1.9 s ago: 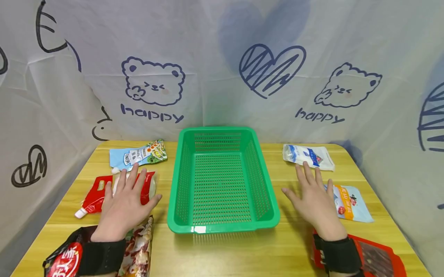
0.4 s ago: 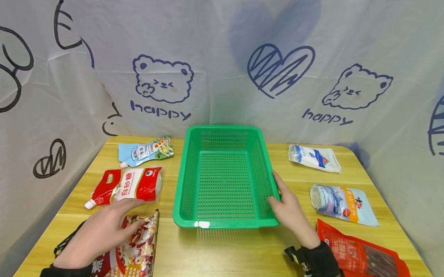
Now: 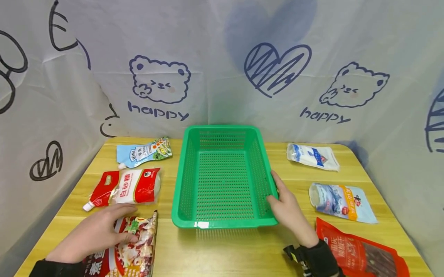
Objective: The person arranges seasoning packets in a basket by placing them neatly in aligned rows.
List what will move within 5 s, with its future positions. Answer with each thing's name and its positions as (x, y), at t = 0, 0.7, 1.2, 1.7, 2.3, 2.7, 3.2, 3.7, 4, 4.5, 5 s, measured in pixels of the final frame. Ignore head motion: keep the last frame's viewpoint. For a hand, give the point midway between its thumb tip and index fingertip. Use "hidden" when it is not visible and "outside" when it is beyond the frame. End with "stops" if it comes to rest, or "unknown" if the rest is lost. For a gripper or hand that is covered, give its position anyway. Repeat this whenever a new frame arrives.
dark red fish seasoning packet: (107, 249) (110, 246) (108, 247) (105, 246) (109, 223) (109, 197) (146, 174) (165, 160) (178, 158) (196, 161) (205, 164)
left hand: (143, 220) (146, 224) (146, 225) (144, 216) (132, 189) (129, 165) (151, 145) (169, 138) (179, 136) (199, 142) (216, 147)
right hand: (267, 180) (268, 180) (268, 179) (268, 180) (268, 179) (268, 179) (268, 179) (267, 179) (268, 179) (269, 169) (254, 157)

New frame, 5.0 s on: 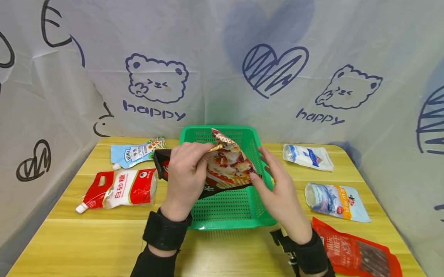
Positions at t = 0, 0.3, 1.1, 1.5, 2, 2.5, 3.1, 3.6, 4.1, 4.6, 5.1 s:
dark red fish seasoning packet: (205, 166) (211, 168) (215, 169) (226, 160) (233, 147) (241, 136) (229, 143) (227, 142) (222, 144) (224, 156) (228, 162)
left hand: (215, 149) (224, 153) (228, 154) (210, 143) (189, 138) (204, 147) (200, 146) (195, 144) (191, 141) (198, 147) (205, 149)
right hand: (252, 158) (243, 162) (243, 168) (252, 162) (263, 158) (269, 156) (253, 160) (251, 161) (271, 150) (260, 155) (252, 161)

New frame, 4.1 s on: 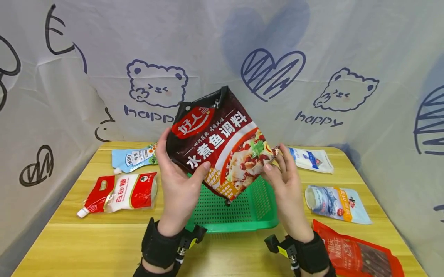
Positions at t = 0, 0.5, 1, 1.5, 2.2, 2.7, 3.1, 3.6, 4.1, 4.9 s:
dark red fish seasoning packet: (221, 146) (224, 158) (228, 164) (229, 163) (242, 152) (238, 154) (242, 161) (242, 168) (232, 160) (226, 139)
left hand: (191, 144) (198, 149) (205, 151) (199, 147) (212, 156) (211, 162) (212, 166) (214, 168) (207, 165) (179, 163)
right hand: (270, 152) (260, 157) (252, 163) (252, 169) (258, 163) (255, 164) (267, 158) (266, 156) (252, 146) (240, 125)

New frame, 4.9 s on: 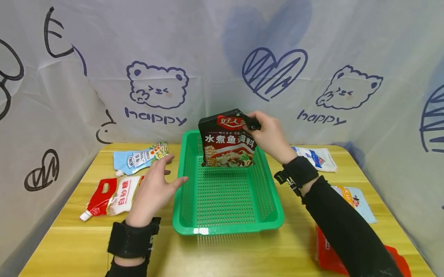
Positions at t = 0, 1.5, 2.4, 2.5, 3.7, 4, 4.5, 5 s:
left hand: (181, 165) (184, 176) (184, 174) (184, 174) (184, 174) (181, 169) (164, 165) (153, 176)
right hand: (242, 125) (239, 118) (264, 135) (266, 142) (263, 171) stops

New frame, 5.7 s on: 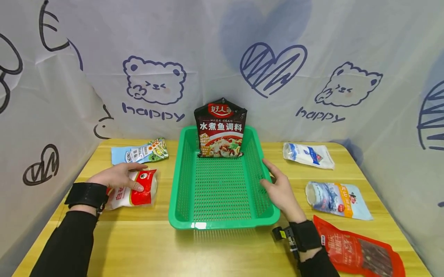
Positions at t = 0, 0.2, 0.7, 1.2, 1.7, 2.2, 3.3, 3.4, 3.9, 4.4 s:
red and white sugar pouch: (121, 189) (121, 190) (122, 191) (126, 189) (125, 180) (122, 167) (160, 167) (165, 167) (179, 177) (193, 183)
left hand: (150, 176) (149, 176) (149, 174) (150, 169) (144, 158) (135, 143) (178, 151) (184, 153) (204, 164) (220, 175)
right hand: (259, 167) (259, 167) (259, 167) (259, 167) (259, 167) (259, 168) (264, 162) (264, 161) (240, 172) (230, 178)

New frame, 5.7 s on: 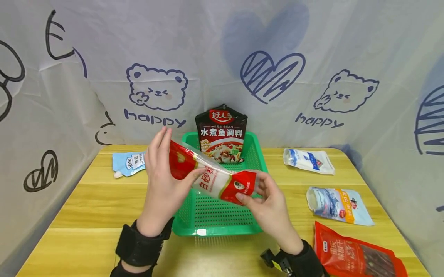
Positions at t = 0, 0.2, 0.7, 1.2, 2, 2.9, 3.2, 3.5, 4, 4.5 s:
red and white sugar pouch: (210, 175) (212, 175) (211, 175) (209, 175) (214, 182) (216, 186) (218, 185) (220, 179) (224, 171) (221, 174)
left hand: (190, 150) (183, 150) (189, 159) (189, 161) (201, 171) (206, 174) (207, 168) (198, 159) (204, 164) (210, 168)

